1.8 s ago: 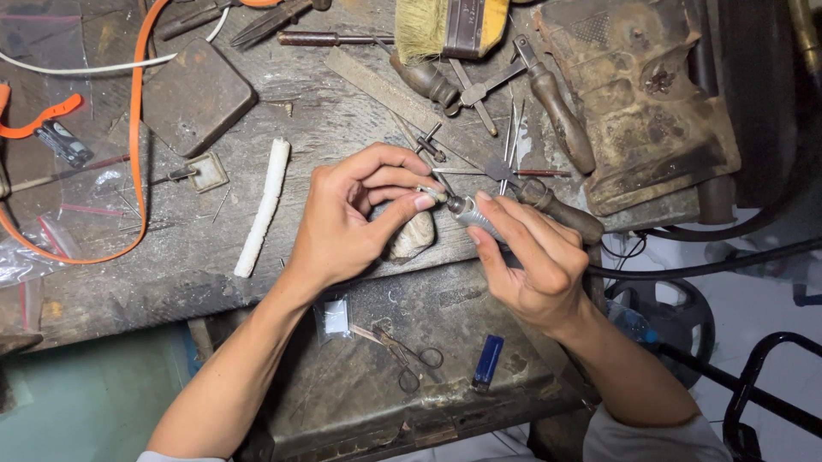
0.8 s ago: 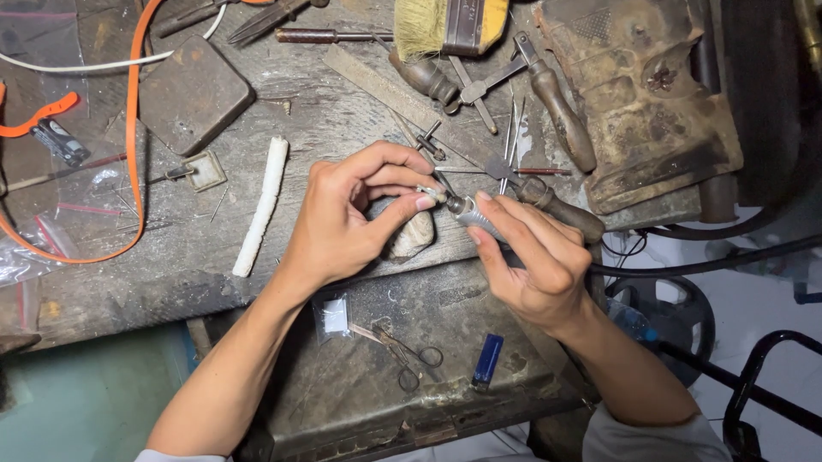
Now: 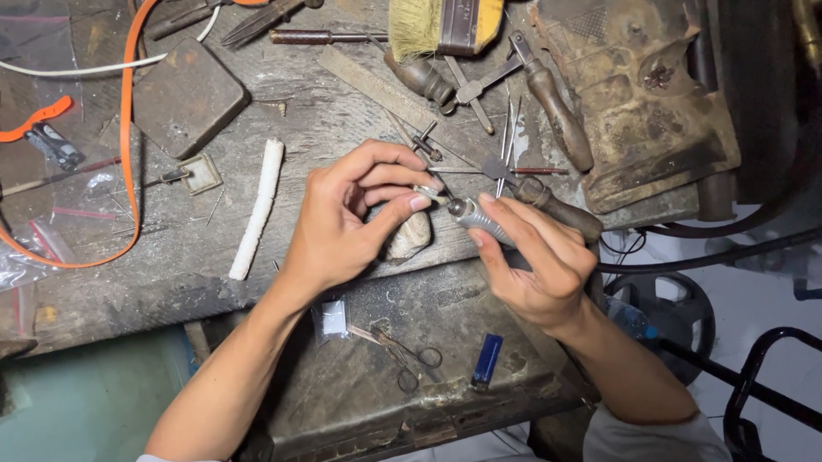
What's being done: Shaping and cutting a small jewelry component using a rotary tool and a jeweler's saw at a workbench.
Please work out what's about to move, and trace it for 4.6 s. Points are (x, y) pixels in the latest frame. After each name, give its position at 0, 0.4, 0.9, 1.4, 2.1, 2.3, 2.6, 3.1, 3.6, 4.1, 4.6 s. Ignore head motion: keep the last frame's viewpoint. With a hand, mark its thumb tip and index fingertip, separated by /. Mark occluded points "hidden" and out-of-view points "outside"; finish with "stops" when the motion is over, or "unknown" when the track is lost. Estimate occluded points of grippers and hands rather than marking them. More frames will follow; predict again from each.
left hand: (431, 199)/(426, 164) (429, 198)/(425, 172) (427, 190)/(433, 181) (373, 189)/(398, 149) (423, 196)/(409, 180) (425, 194)/(422, 173) (425, 197)/(417, 176) (429, 200)/(429, 181) (429, 201)/(431, 181) (428, 200)/(431, 181) (429, 200)/(430, 188)

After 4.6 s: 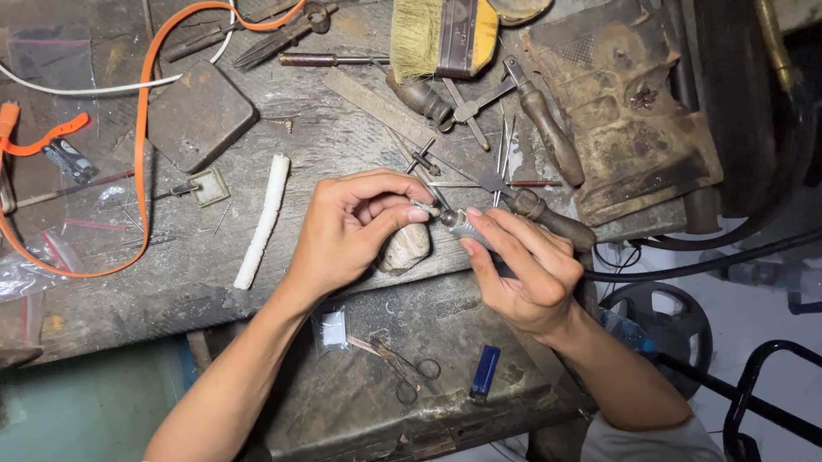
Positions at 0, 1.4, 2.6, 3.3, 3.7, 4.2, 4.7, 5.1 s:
silver rotary tool handpiece: (471, 231) (469, 231) (489, 228) (489, 228) (484, 231) (480, 234) stops
left hand: (426, 212)/(427, 200) (428, 212)/(426, 203) (426, 209)/(429, 196) (430, 214)/(439, 187) (436, 218)/(440, 197) stops
right hand: (466, 233)/(466, 218) (464, 232)/(462, 217) (481, 232)/(485, 215) (479, 229)/(486, 214) (477, 234)/(482, 220) (473, 236)/(475, 222) stops

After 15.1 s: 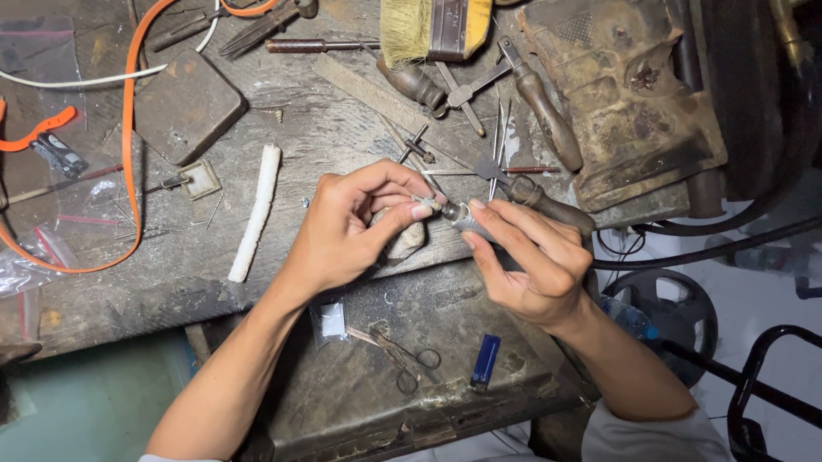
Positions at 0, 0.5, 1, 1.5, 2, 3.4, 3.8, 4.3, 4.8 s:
silver rotary tool handpiece: (471, 223) (471, 223) (471, 223) (470, 223) (471, 224) (615, 129) (607, 49) (599, 89) (599, 89)
small silver ring: (425, 201) (425, 200) (424, 200) (427, 203) (428, 204) (423, 207) (403, 206) (397, 255) hidden
wide yellow paintbrush: (435, 27) (435, 27) (435, 27) (435, 27) (435, 27) (435, 27) (435, 27) (421, 8) (431, 318)
left hand: (427, 210)/(431, 191) (430, 206)/(432, 189) (429, 206)/(432, 189) (428, 210)/(431, 195) (430, 210)/(430, 200) (422, 211)/(420, 207) (403, 207)/(406, 196) (390, 255)/(374, 208) (379, 279)/(364, 241)
right hand: (467, 227)/(467, 212) (467, 227)/(468, 212) (466, 226)/(467, 211) (467, 228)/(468, 211) (468, 228)/(468, 213) (597, 110)/(627, 83) (568, 34)/outside (467, 56)/outside (486, 268)/(481, 261)

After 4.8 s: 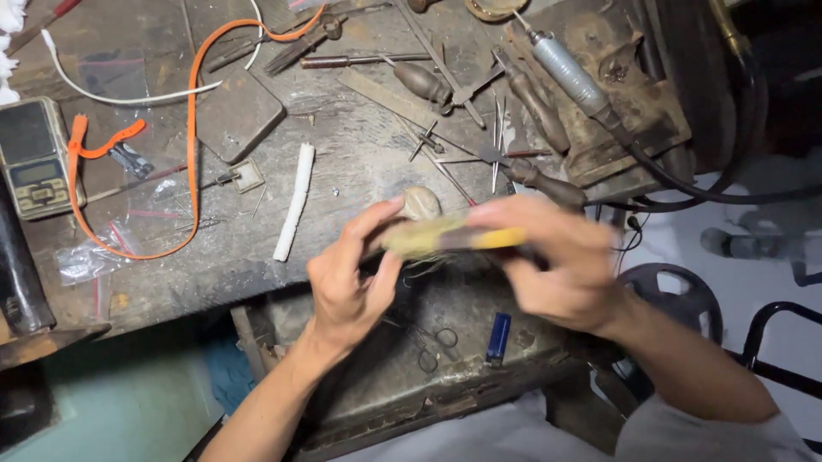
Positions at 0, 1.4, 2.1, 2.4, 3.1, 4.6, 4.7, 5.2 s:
wide yellow paintbrush: (452, 239) (548, 139) (383, 55) stops
jeweler's saw with wooden handle: (474, 87) (474, 87) (474, 87) (474, 87) (474, 87) (460, 303) (462, 305) (452, 317)
white stick: (297, 203) (297, 203) (297, 203) (297, 203) (297, 203) (372, 283) (362, 281) (341, 297)
left hand: (403, 238)/(390, 204) (379, 239)/(365, 227) (407, 295)/(394, 282) (472, 328)/(472, 305) (399, 316)/(405, 290) (366, 280)/(382, 290) (364, 280)/(382, 287) (341, 275)/(366, 278)
right hand: (491, 221)/(486, 206) (548, 149)/(588, 105) (465, 227)/(445, 219) (518, 274)/(427, 286) (525, 126)/(533, 95) (464, 337)/(457, 312) (468, 339)/(462, 314) (460, 341)/(456, 317)

